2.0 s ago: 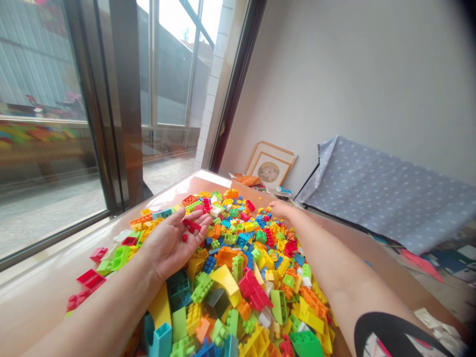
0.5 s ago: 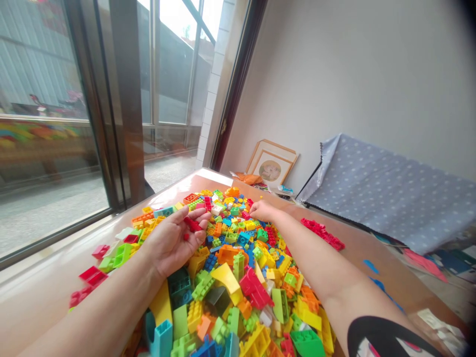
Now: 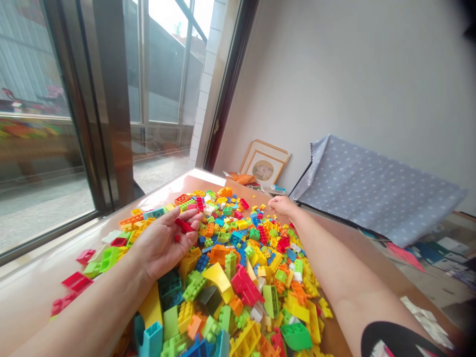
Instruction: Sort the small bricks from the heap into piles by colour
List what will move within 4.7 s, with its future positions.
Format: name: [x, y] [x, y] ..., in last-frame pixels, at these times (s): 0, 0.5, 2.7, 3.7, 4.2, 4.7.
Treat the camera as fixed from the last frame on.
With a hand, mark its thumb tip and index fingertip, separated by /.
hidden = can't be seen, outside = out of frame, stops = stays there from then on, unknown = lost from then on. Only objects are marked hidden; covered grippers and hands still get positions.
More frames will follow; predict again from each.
right hand: [269, 206]/[268, 205] [263, 215]/[259, 209] [250, 190]/[247, 192] [247, 220]/[247, 217] stops

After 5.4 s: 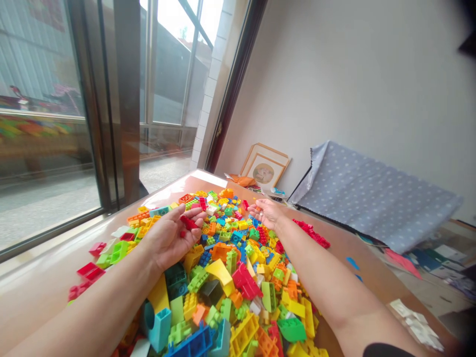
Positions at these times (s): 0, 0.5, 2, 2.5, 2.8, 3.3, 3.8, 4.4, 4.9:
handful of small red bricks: [189, 222] [187, 218] hidden hidden hidden [223, 234] [295, 332] outside outside
small orange bricks: hidden [267, 217] hidden outside outside hidden hidden hidden hidden
right hand: [255, 201]/[257, 202] [268, 208]/[272, 209] unknown

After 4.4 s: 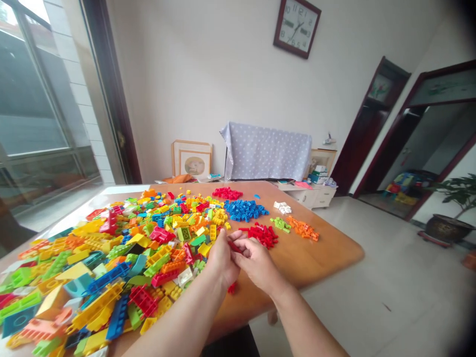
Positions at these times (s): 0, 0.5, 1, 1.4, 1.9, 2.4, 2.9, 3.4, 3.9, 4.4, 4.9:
handful of small red bricks: [235, 247] [242, 243] [249, 239] [253, 237] [260, 240] hidden hidden hidden hidden hidden hidden
heap of mixed coloured bricks: [119, 253] [119, 253] [119, 253] [119, 253] [119, 253] [119, 253] [119, 253] [120, 256] [114, 252] [107, 249] [108, 243]
long red studded brick: [232, 288] [232, 288] [232, 288] [232, 288] [232, 288] [232, 288] [232, 288] hidden hidden hidden [218, 230]
left hand: [226, 232]/[240, 232] [248, 234]/[261, 236] [245, 232]/[257, 234] [238, 226]/[250, 229] [237, 222]/[250, 223] [238, 223]/[250, 223] [191, 211]/[206, 211] [207, 325]/[219, 257] [200, 296]/[210, 243] [191, 279]/[201, 235] [186, 274]/[195, 231]
right hand: [232, 252]/[231, 247] [256, 253]/[255, 252] [250, 248]/[247, 243] [253, 241]/[251, 236] [278, 237]/[277, 234] [263, 240]/[259, 236] [247, 242]/[245, 234] [212, 256]/[213, 235] [200, 252]/[203, 232] [190, 245]/[197, 227] [186, 238]/[194, 223]

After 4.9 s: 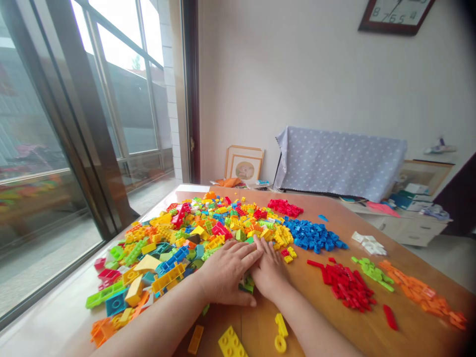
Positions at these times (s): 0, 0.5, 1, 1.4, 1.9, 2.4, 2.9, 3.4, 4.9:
heap of mixed coloured bricks: [186, 243] [192, 253] [192, 253] [192, 253] [196, 255] [187, 245] [189, 238] [183, 236] [197, 228]
long red studded brick: [285, 254] [271, 276] stops
left hand: [258, 308]/[266, 253] [265, 293]/[266, 257] [280, 319]/[277, 302] outside [272, 316]/[265, 311] [280, 316]/[286, 288] [273, 316]/[283, 288] [271, 309]/[278, 281] [265, 291]/[270, 279]
right hand: [250, 255]/[256, 237] [271, 246]/[266, 236] [281, 239]/[276, 235] [285, 236]/[280, 234] [306, 230]/[301, 227] [284, 232]/[283, 227] [260, 223]/[263, 223] [238, 216]/[240, 213] [261, 204]/[263, 207]

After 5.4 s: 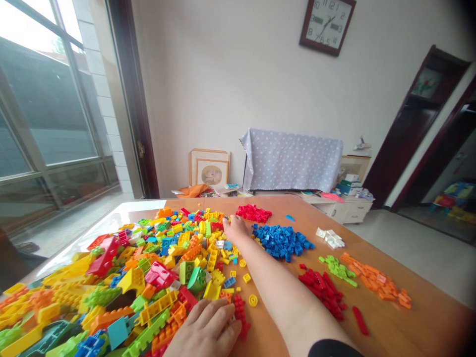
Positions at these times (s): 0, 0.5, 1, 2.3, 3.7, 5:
heap of mixed coloured bricks: [128, 280] [131, 280] [128, 285] [123, 294] [109, 300] [104, 303]
left hand: [236, 355]/[243, 326] outside/[245, 328] outside/[245, 332] outside/[247, 334] outside/[247, 336] outside/[245, 331]
right hand: [226, 219]/[229, 220] [223, 228]/[227, 227] [222, 238]/[227, 232] [230, 249]/[233, 245] [242, 239]/[240, 230] [236, 232]/[233, 225]

